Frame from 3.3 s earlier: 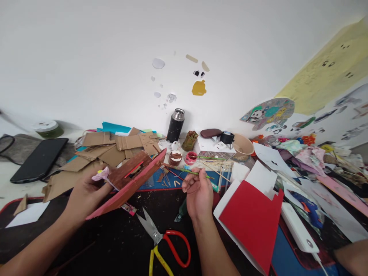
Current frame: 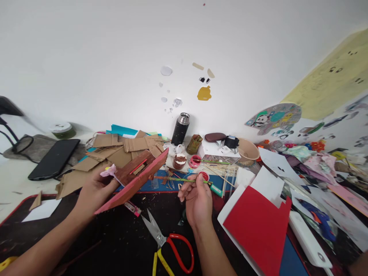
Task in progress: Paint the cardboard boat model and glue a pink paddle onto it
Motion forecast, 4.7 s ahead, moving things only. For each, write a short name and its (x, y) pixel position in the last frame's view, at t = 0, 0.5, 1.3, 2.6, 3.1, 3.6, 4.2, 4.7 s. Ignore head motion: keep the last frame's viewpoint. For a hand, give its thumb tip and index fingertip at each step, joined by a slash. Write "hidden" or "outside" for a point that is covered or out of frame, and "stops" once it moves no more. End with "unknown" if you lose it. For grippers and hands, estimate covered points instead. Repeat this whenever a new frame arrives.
green-handled paintbrush: (180, 180) (177, 184) (185, 179) (178, 182) (177, 182) (181, 180) (193, 174) (195, 173)
right hand: (201, 173)/(190, 179) (198, 175)/(186, 183) (201, 174)/(190, 180) (197, 175)/(186, 182) (198, 175)/(186, 182) (199, 173)/(188, 180) (209, 171)/(199, 175) (211, 171)/(201, 175)

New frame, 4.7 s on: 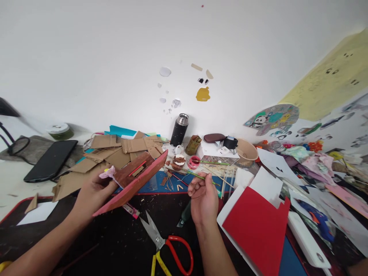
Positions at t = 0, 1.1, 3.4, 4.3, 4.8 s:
painted cardboard boat model: hidden (127, 174) hidden (158, 201) (161, 201)
green-handled paintbrush: (194, 174) (196, 177) (185, 175) (198, 186) (201, 191)
right hand: (210, 172)/(200, 176) (203, 177)/(192, 173) (171, 200)/(169, 187) (198, 193)/(192, 193) (202, 196)/(195, 196)

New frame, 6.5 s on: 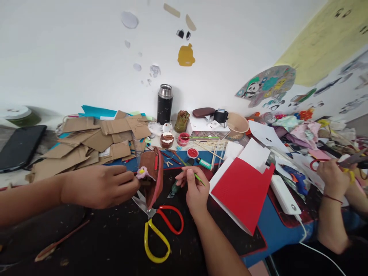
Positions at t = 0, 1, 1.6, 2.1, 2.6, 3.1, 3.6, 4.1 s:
painted cardboard boat model: (151, 176) (132, 169) (139, 166) stops
left hand: (134, 190)/(137, 185) (134, 189)/(137, 188) (141, 190)/(146, 189) unknown
right hand: (190, 168)/(182, 170) (193, 171)/(182, 172) (196, 170)/(185, 171) stops

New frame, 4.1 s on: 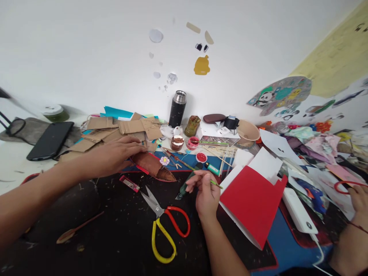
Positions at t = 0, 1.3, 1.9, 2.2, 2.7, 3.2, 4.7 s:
painted cardboard boat model: (151, 165) (135, 147) (136, 132) (134, 131) (143, 137) (140, 136) (144, 139)
green-handled paintbrush: (197, 172) (195, 171) (193, 167) (180, 157) (175, 167) (174, 166) (192, 157)
left hand: (131, 156)/(146, 152) (127, 150)/(126, 139) (128, 134)/(126, 129) (126, 133)/(126, 129) (136, 139)/(135, 134) (136, 137)/(135, 133) (137, 140)/(139, 135)
right hand: (208, 173)/(196, 173) (212, 172)/(198, 171) (208, 161)/(189, 170) (196, 151)/(178, 153) (185, 164)/(168, 170) (181, 164)/(166, 166) (201, 153)/(187, 155)

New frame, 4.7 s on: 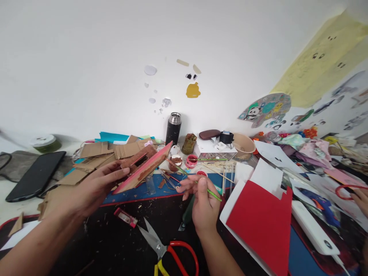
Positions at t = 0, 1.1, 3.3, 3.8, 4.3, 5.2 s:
green-handled paintbrush: (194, 181) (185, 187) (188, 184) (199, 180) (194, 182) (201, 180)
right hand: (202, 176)/(188, 178) (191, 182)/(178, 186) (196, 179)/(183, 183) (206, 176)/(193, 179) (201, 178)/(188, 181) (211, 176)/(195, 179)

